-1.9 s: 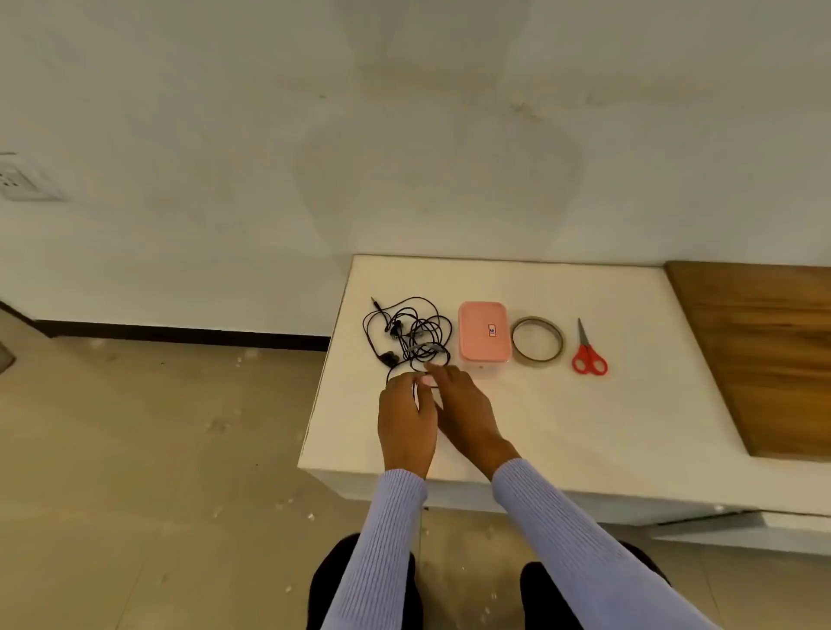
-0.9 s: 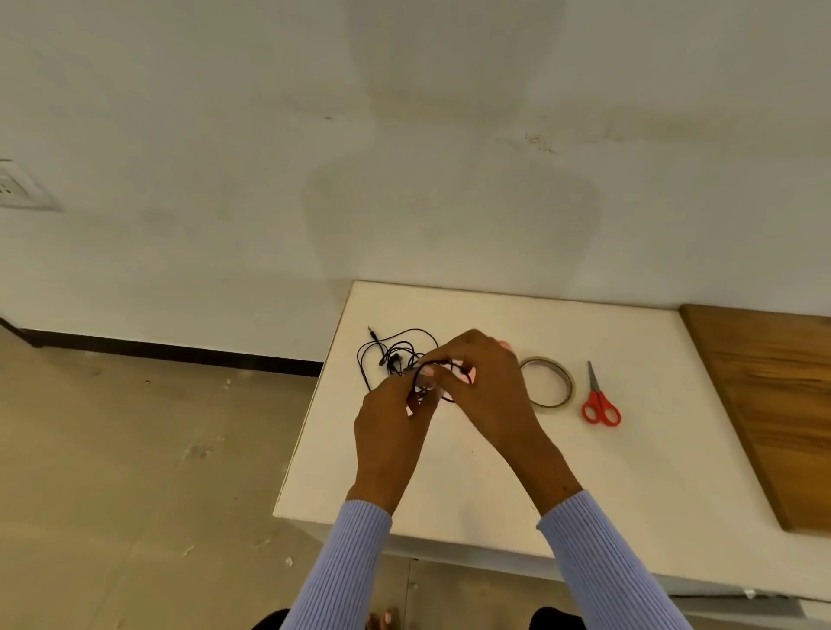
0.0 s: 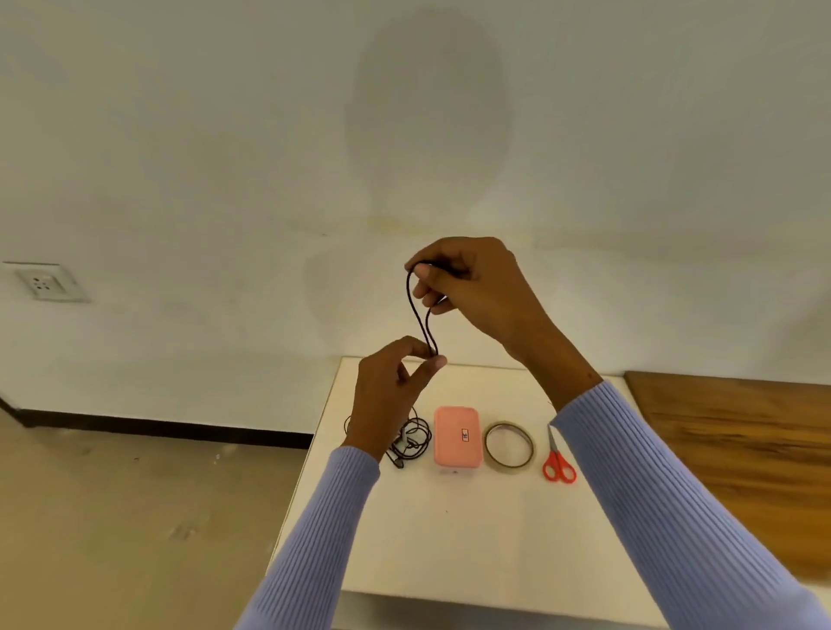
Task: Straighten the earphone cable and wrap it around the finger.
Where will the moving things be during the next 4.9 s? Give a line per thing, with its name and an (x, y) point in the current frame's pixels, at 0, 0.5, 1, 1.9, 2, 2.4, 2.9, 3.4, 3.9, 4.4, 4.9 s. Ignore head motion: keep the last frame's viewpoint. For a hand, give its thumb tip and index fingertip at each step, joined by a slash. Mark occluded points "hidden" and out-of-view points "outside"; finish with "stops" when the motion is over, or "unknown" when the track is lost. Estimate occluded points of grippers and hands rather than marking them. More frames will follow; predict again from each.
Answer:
black wired earphones with grey splitter: (423, 325) (427, 321) (418, 312) (435, 372) (424, 386) (431, 344) (482, 428) (498, 458) (498, 444) (497, 459) (495, 493)
left hand: (445, 357)/(433, 360) (416, 333)/(411, 334) (411, 320)/(399, 298) (371, 353)/(369, 356) (381, 346)/(381, 348) (415, 330)/(422, 322) (454, 433)/(455, 418) (446, 473)/(445, 452) (478, 503)/(472, 463) (436, 447)/(435, 451) (433, 457)/(435, 455)
right hand: (425, 266)/(412, 268) (474, 349)/(481, 332) (405, 332)/(398, 337) (467, 354)/(470, 360) (448, 376)/(459, 374) (417, 354)/(415, 364) (484, 438)/(475, 445) (499, 462)/(490, 468) (511, 444)/(496, 446) (518, 453)/(514, 454) (542, 502)/(550, 499)

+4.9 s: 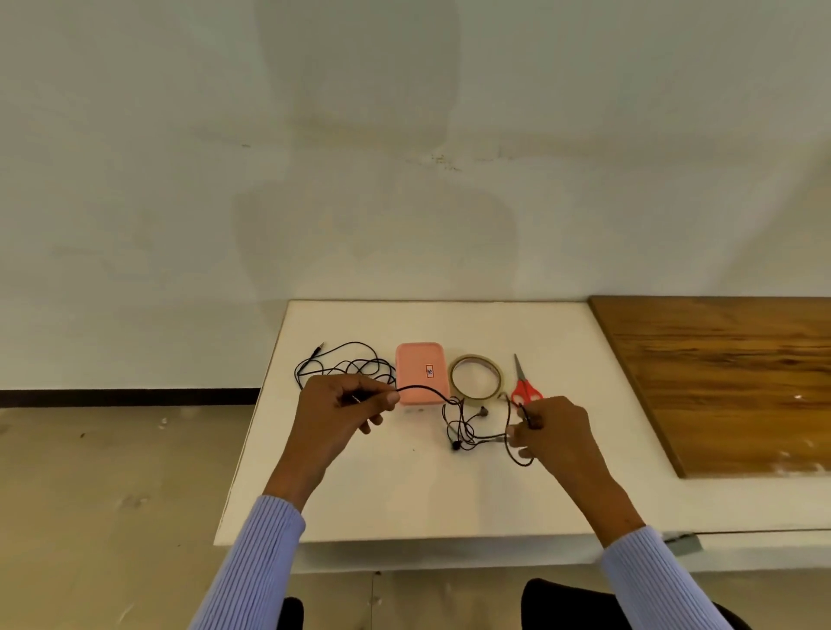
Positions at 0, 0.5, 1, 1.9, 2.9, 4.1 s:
black wired earphones with grey splitter: (464, 426) (446, 419) (460, 432) (462, 435) (466, 436) (465, 428)
left hand: (393, 395)/(395, 392) (421, 401)/(425, 395) (416, 405)/(416, 390) (431, 409)/(434, 385) (426, 406)/(435, 380) (418, 391)/(430, 386)
right hand: (512, 430)/(520, 427) (419, 417)/(415, 379) (428, 400)/(422, 389) (436, 404)/(436, 404) (442, 400)/(440, 399) (431, 392)/(425, 387)

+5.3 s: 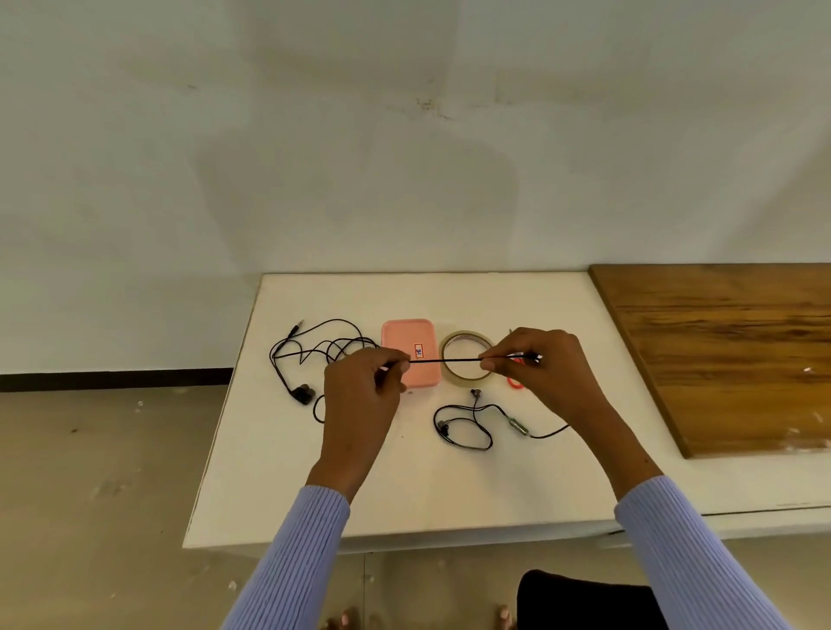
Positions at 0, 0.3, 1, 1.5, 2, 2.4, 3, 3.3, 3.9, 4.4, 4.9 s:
black wired earphones with grey splitter: (474, 390) (472, 412) (459, 365) (448, 388) (473, 367) (454, 384) (445, 367) (437, 379) (419, 362) (410, 375) (422, 365)
left hand: (399, 363)/(410, 355) (426, 373)/(442, 344) (385, 365)/(398, 349) (436, 386)/(437, 375) (387, 364)/(385, 365) (438, 390)/(437, 379) (370, 371)/(375, 368) (409, 381)/(413, 354) (374, 365)/(387, 353) (433, 366)/(439, 363) (414, 359)/(419, 356)
right hand: (483, 361)/(481, 356) (457, 372)/(456, 368) (474, 364)/(473, 363) (439, 381)/(436, 379) (488, 367)/(488, 364) (438, 383)/(436, 381) (482, 371)/(479, 367) (446, 379)/(446, 378) (455, 373)/(447, 358) (431, 374)/(437, 368) (441, 378)/(442, 371)

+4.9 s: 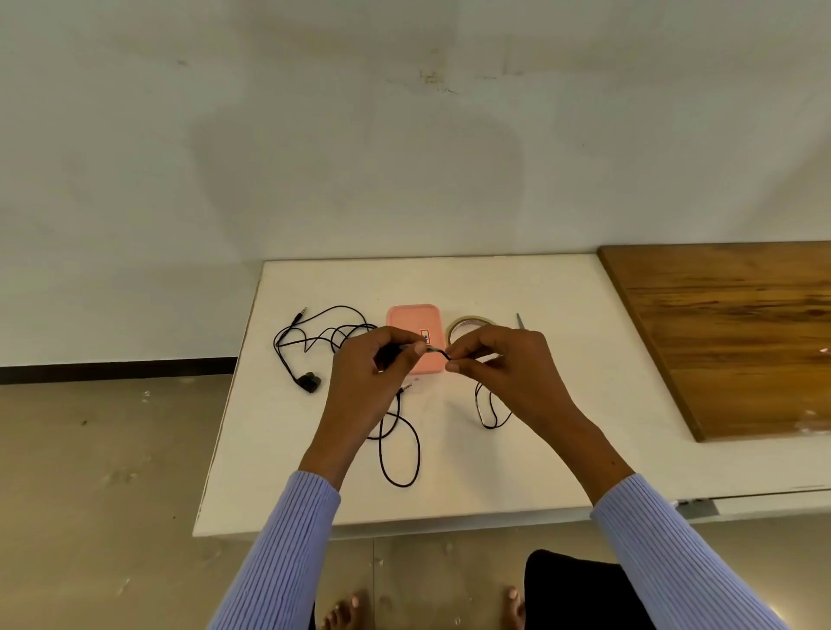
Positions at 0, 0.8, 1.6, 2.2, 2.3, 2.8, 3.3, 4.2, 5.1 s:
black wired earphones with grey splitter: (428, 351) (424, 343) (400, 348) (385, 345) (387, 346) (379, 345) (434, 362) (429, 370) (423, 373)
left hand: (420, 345)/(426, 342) (407, 342)/(424, 334) (384, 346)/(396, 334) (364, 343)/(373, 332) (363, 345)/(372, 334) (345, 343)/(361, 329) (452, 362)/(458, 357) (446, 361)/(452, 369) (425, 355)/(427, 363)
right hand: (448, 364)/(450, 357) (452, 352)/(451, 339) (452, 374)/(454, 369) (494, 363)/(494, 363) (500, 363)/(497, 361) (510, 352)/(508, 353) (460, 357)/(455, 357) (456, 372)/(457, 358) (457, 363)/(433, 356)

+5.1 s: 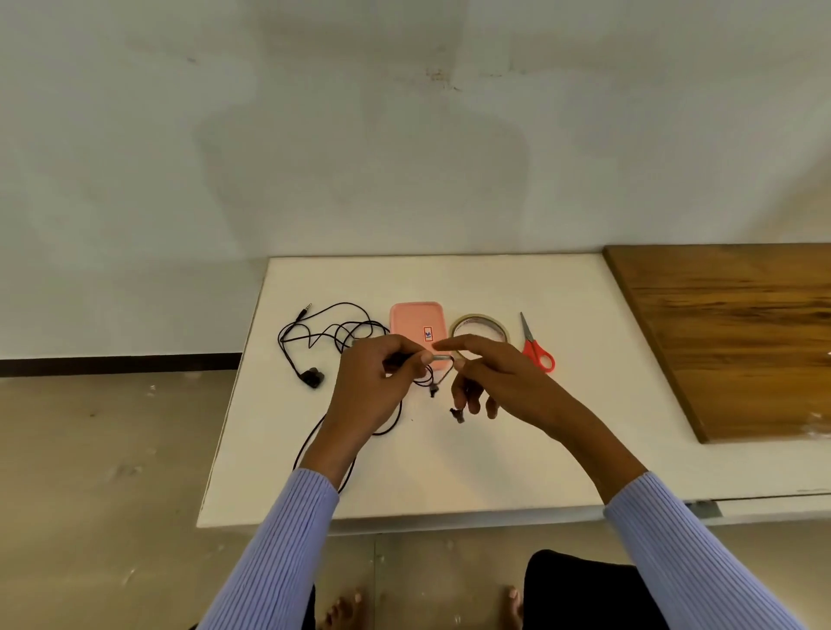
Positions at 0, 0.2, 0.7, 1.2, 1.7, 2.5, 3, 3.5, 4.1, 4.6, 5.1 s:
black wired earphones with grey splitter: (426, 369) (425, 361) (422, 367) (397, 363) (386, 366) (432, 366) (432, 385) (426, 370) (427, 367) (425, 363) (408, 372)
left hand: (427, 352)/(430, 360) (415, 355)/(420, 360) (405, 361)/(409, 365) (373, 357)/(378, 353) (367, 359)/(374, 353) (431, 361)/(429, 357) (398, 340)/(420, 338) (441, 390)/(443, 394) (428, 363)/(445, 333) (428, 357)/(437, 320) (410, 351)/(379, 305)
right hand: (459, 359)/(435, 352) (454, 376)/(447, 383) (491, 378)/(486, 373) (507, 387)/(500, 362) (403, 425)/(389, 405) (454, 327)/(457, 343) (470, 342)/(460, 339) (451, 371)/(445, 361) (449, 354)/(432, 345) (430, 367)/(430, 389) (408, 386)/(399, 373)

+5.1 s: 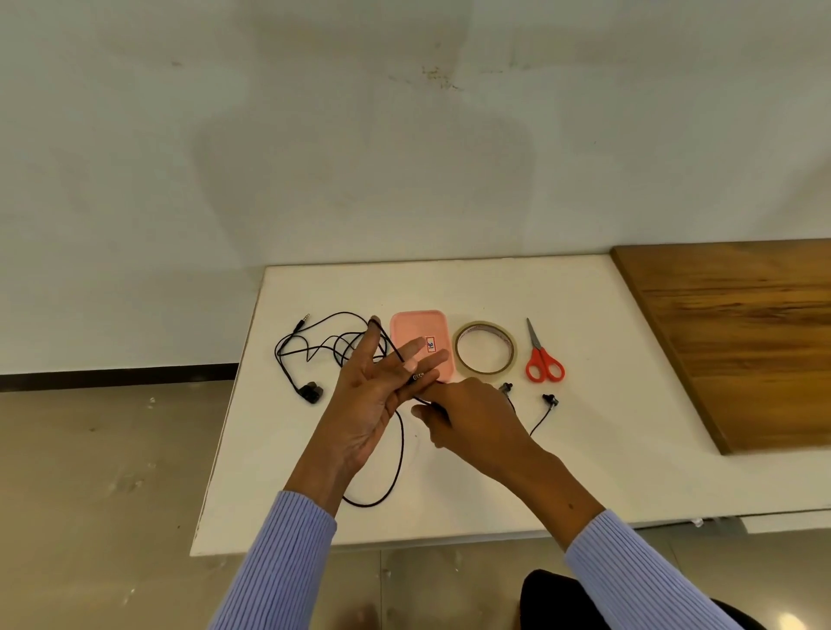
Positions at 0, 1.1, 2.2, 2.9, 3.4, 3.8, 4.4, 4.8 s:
black wired earphones with grey splitter: (410, 387) (403, 420) (433, 428) (437, 426) (416, 419) (387, 387) (414, 430) (421, 432)
left hand: (412, 365)/(379, 316) (404, 416)/(412, 348) (427, 480)/(459, 396) (433, 477)/(465, 394) (421, 456)/(463, 378) (388, 370)/(346, 319) (417, 470)/(447, 393) (422, 473)/(458, 397)
right hand: (410, 402)/(401, 388) (425, 403)/(416, 396) (448, 365)/(431, 353) (457, 362)/(441, 349) (430, 386)/(415, 391) (392, 410)/(387, 413) (426, 388)/(419, 383) (436, 368)/(432, 361)

